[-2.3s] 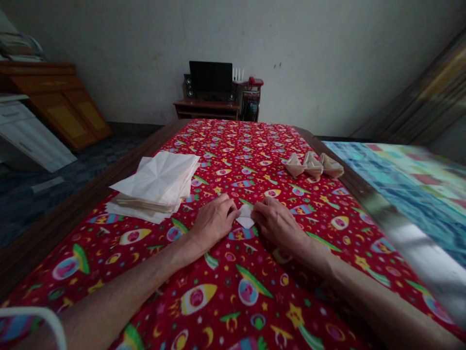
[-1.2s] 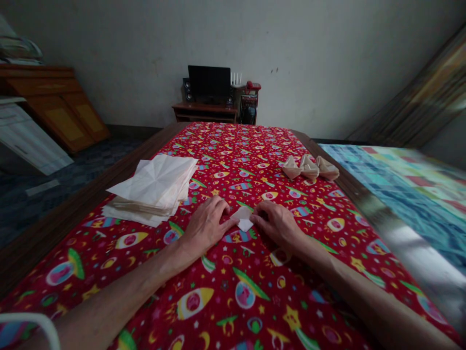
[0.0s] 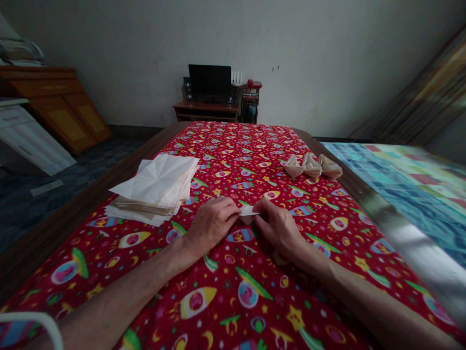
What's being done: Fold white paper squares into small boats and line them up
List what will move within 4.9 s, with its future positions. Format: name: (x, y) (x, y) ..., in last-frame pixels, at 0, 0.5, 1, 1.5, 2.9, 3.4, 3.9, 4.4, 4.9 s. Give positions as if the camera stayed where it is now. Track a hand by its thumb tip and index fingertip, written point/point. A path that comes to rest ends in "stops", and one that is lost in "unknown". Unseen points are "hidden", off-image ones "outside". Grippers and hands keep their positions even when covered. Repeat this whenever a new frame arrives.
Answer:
left hand: (239, 215)/(240, 217) (243, 214)/(243, 216) (243, 211)/(240, 213) (242, 209)/(236, 212) (244, 204)/(240, 208) (253, 209)/(254, 212) (248, 206)/(248, 212) stops
right hand: (258, 217)/(256, 216) (257, 216)/(258, 222) (255, 211)/(259, 219) (256, 210)/(258, 217) (259, 218)/(260, 219) (256, 212)/(256, 217) (259, 211)/(257, 213) stops

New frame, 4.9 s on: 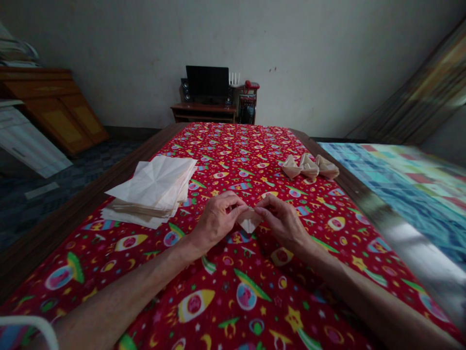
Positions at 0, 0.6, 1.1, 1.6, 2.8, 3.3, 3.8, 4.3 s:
folded white paper boat: (249, 219) (246, 204) (249, 211) (243, 218) (243, 228) (242, 231) (245, 225) (246, 223)
left hand: (247, 205)/(245, 212) (223, 194)/(223, 200) (241, 208)/(243, 204) (243, 213)/(239, 215) (244, 208)/(243, 210) (243, 216)/(245, 222) (242, 235)/(247, 215) (235, 220)/(240, 217)
right hand: (258, 209)/(258, 214) (273, 198)/(273, 203) (270, 208)/(267, 211) (263, 213)/(261, 214) (254, 224)/(250, 225) (251, 225)/(247, 228) (257, 222)/(253, 223) (261, 220)/(261, 224)

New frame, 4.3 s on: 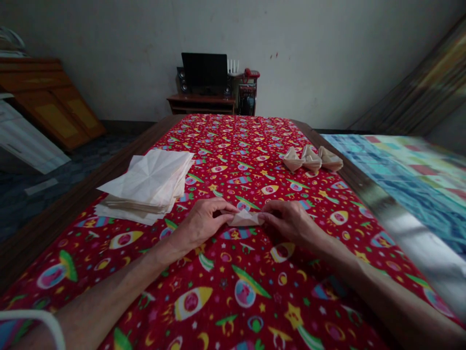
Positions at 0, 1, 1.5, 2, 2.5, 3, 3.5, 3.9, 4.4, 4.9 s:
folded white paper boat: (245, 219) (239, 215) (244, 218) (243, 217) (247, 190) (244, 189) (246, 192) (241, 199) (244, 212) (242, 213)
left hand: (233, 216)/(239, 212) (248, 250)/(254, 228) (231, 244)/(240, 223) (229, 221)/(236, 207) (233, 186)/(235, 183) (244, 194)/(246, 195) (236, 187)/(234, 187) (240, 196)/(238, 192) (236, 203)/(240, 202) (236, 205)/(238, 208)
right hand: (261, 215)/(261, 219) (258, 232)/(244, 215) (265, 243)/(253, 224) (264, 226)/(260, 226) (258, 193)/(261, 207) (255, 208)/(255, 216) (256, 209)/(265, 221) (251, 214)/(260, 224) (252, 206)/(257, 220) (250, 216)/(246, 218)

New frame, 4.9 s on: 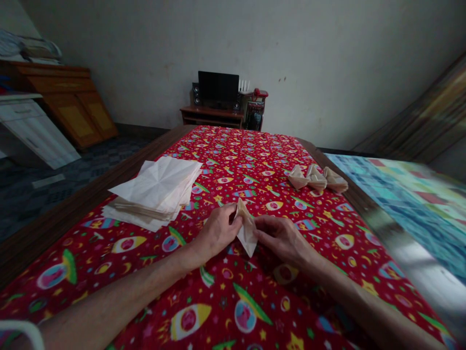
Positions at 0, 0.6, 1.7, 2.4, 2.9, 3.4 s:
folded white paper boat: (246, 227) (251, 234) (254, 229) (250, 222) (254, 227) (256, 220)
left hand: (240, 218)/(242, 222) (249, 223)/(254, 204) (257, 226)/(259, 209) (255, 223)/(257, 208) (249, 213)/(252, 201) unknown
right hand: (254, 231)/(249, 233) (259, 224)/(263, 235) (263, 224)/(266, 234) (261, 228)/(252, 219) (265, 227)/(255, 226) (270, 219)/(263, 216)

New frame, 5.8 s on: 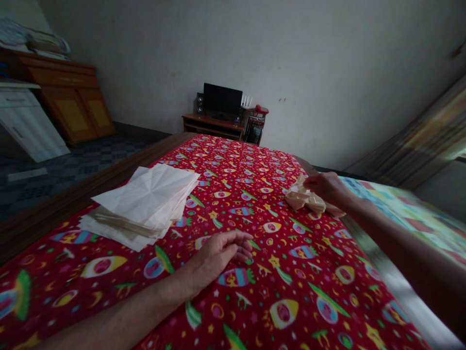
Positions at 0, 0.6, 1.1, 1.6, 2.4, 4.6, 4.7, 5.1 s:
left hand: (244, 247)/(252, 240) (245, 247)/(252, 241) (256, 231)/(272, 230) (297, 204)/(304, 208) (294, 205)/(304, 203) (285, 205)/(298, 190) (285, 206)/(298, 189) (287, 207)/(293, 198)

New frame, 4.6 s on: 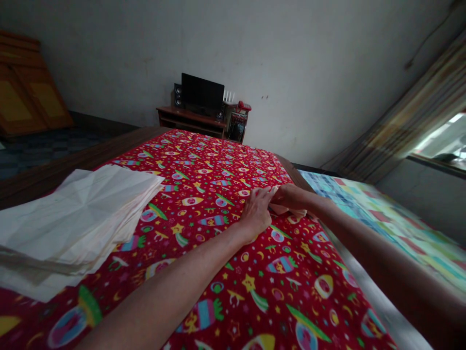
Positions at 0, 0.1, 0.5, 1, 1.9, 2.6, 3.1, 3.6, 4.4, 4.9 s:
folded white paper boat: (275, 193) (275, 193) (275, 194) (277, 198) (280, 203) stops
creased white paper square: (85, 206) (85, 206) (85, 206) (85, 206) (85, 206) (92, 204) (106, 206) (216, 256) (218, 274) (221, 276)
left hand: (264, 210)/(278, 193) (264, 211)/(278, 192) (266, 212)/(273, 201) (265, 209)/(280, 190) (89, 212)/(112, 201) (64, 245)/(84, 214) (110, 236)/(126, 231) (221, 297)/(210, 298) (183, 303)/(193, 301) (185, 293)/(173, 314)

